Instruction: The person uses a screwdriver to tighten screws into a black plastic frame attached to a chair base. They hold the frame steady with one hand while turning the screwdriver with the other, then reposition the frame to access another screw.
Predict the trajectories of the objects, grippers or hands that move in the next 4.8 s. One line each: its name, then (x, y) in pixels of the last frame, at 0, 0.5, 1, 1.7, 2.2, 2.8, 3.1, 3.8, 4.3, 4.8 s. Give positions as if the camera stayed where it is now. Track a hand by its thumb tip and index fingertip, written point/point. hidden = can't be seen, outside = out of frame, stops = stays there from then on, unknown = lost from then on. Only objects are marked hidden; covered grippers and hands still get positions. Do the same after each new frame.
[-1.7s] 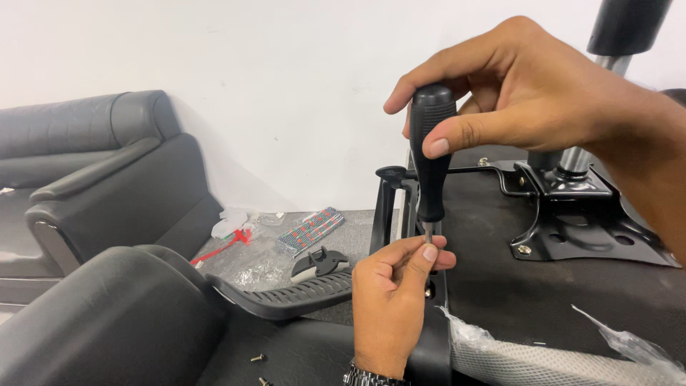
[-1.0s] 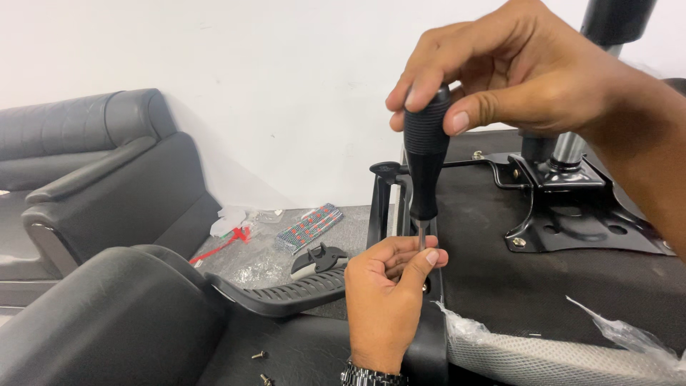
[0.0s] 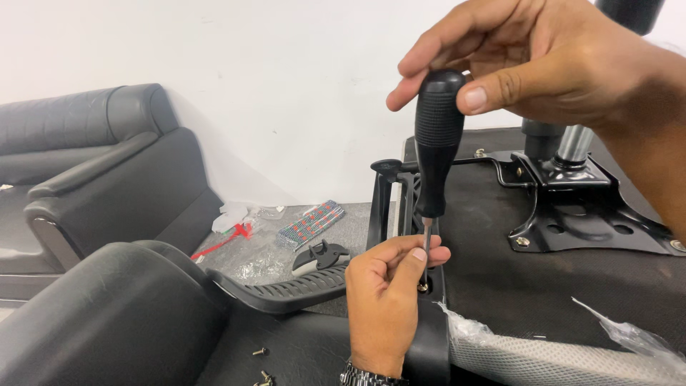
black-handled screwdriver: (434, 172) (424, 168) (425, 168) (421, 166) stops
right hand: (464, 102)/(418, 73) (444, 104)/(408, 76) (445, 97)/(426, 70) (427, 102)/(408, 73) (441, 93)/(407, 65) (419, 97)/(399, 68) (433, 101)/(404, 70) (438, 95)/(403, 74) (434, 102)/(402, 74) (424, 100)/(399, 68)

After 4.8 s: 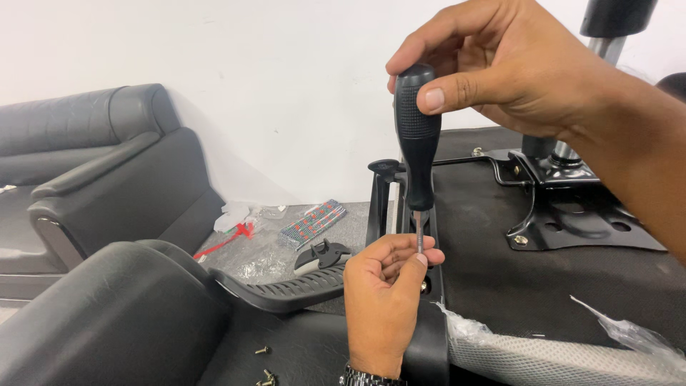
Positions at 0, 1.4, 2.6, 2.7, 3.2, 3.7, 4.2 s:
black-handled screwdriver: (418, 169) (421, 169) (425, 183) (426, 178) (431, 176) (424, 178) (424, 177)
left hand: (421, 255)/(430, 241) (423, 254)/(428, 242) (435, 257)/(433, 247) (435, 257)/(433, 246) (435, 259)/(433, 247) (434, 260)/(434, 247) (408, 275)/(430, 247)
right hand: (424, 101)/(399, 70) (429, 111)/(409, 96) (468, 132)/(422, 105) (447, 125)/(414, 103) (447, 112)/(413, 92) (436, 124)/(408, 96) (433, 120)/(405, 96)

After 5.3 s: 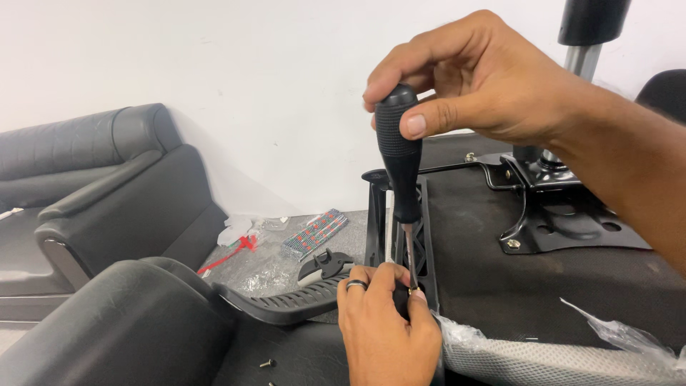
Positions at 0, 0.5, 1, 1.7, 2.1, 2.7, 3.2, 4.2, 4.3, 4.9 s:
black-handled screwdriver: (404, 182) (407, 184) (426, 182) (399, 183) (394, 182) (394, 186) (388, 188) (383, 189) (383, 190) (388, 185)
right hand: (402, 132)/(371, 99) (407, 134)/(374, 103) (402, 167)/(397, 149) (393, 140)/(378, 96) (391, 144)/(360, 98) (398, 144)/(372, 102) (390, 134)/(365, 98) (390, 144)/(349, 94) (385, 143)/(344, 96) (375, 148)/(343, 98)

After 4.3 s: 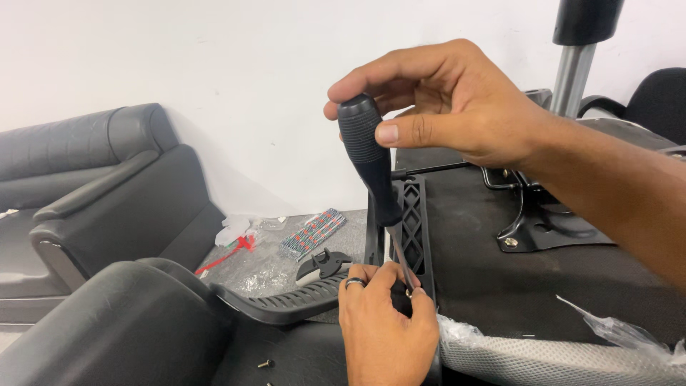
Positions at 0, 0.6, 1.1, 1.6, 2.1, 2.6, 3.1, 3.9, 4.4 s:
black-handled screwdriver: (381, 189) (385, 183) (376, 190) (362, 204) (372, 201) (406, 130) (414, 125) (419, 130) (421, 129)
small metal screw: (409, 293) (413, 290) (415, 300) (405, 309) (403, 306) (399, 301) hidden hidden (405, 295)
left hand: (418, 294)/(410, 280) (418, 293)/(408, 282) (410, 300)/(400, 291) (399, 313)/(397, 297) (394, 311)/(397, 291) (393, 306)/(396, 293) (403, 296)/(396, 297) (415, 299)/(393, 293) (397, 297)/(404, 290)
right hand: (382, 143)/(342, 96) (373, 147)/(341, 98) (341, 154)/(312, 101) (341, 176)/(307, 117) (360, 168)/(333, 111) (415, 55)/(373, 19) (418, 57)/(380, 16) (422, 65)/(385, 28) (422, 66)/(386, 40)

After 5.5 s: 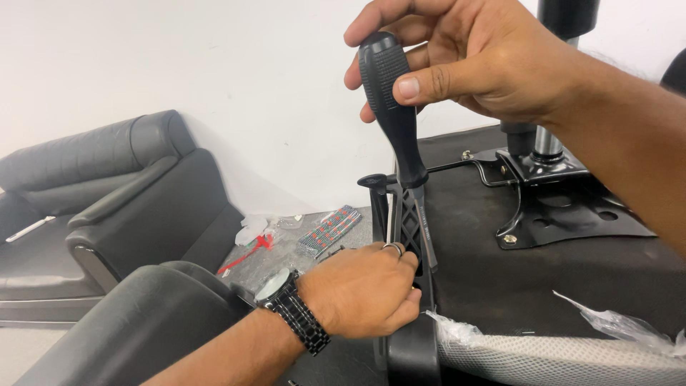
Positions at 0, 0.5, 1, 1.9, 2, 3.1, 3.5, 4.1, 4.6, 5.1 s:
black-handled screwdriver: (406, 148) (404, 154) (402, 158) (403, 162) (403, 162) (400, 162) (391, 170) (417, 100) (431, 61) (408, 99)
left hand: (415, 299)/(394, 282) (410, 303)/(394, 299) (398, 297)/(406, 301) (432, 312)/(414, 288) (419, 308)/(412, 299) (323, 344)/(321, 352) outside (407, 304)/(354, 260) (398, 210)/(323, 181) (412, 207)/(388, 177)
right hand: (402, 90)/(361, 42) (398, 94)/(356, 46) (396, 99)/(352, 52) (395, 110)/(353, 61) (395, 111)/(353, 62) (388, 109)/(346, 66) (384, 118)/(341, 77) unknown

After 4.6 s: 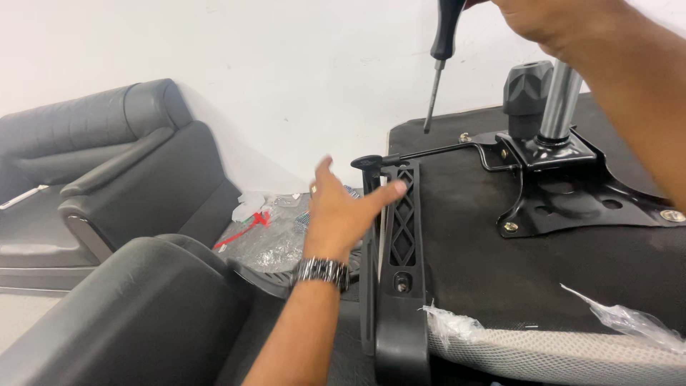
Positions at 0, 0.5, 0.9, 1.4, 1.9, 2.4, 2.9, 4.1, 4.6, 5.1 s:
black-handled screwdriver: (444, 39) (416, 80) (393, 87) (397, 75) (396, 79) (393, 85) (393, 87) (394, 84) (399, 85) (397, 90)
left hand: (400, 194)/(323, 162) (413, 193)/(390, 161) (413, 192)/(384, 150) (413, 191)/(376, 153) (413, 191)/(376, 152) (414, 190)/(378, 153) (414, 189)/(381, 153) (415, 189)/(378, 151) (413, 191)/(369, 142) (410, 191)/(379, 146)
right hand: outside/(436, 0) (414, 36)/(415, 28) (385, 56)/(387, 19) (391, 43)/(395, 1) (392, 47)/(398, 10) (389, 53)/(377, 16) (380, 56)/(377, 23) (383, 47)/(382, 14) (401, 47)/(389, 22) (396, 52)/(381, 28)

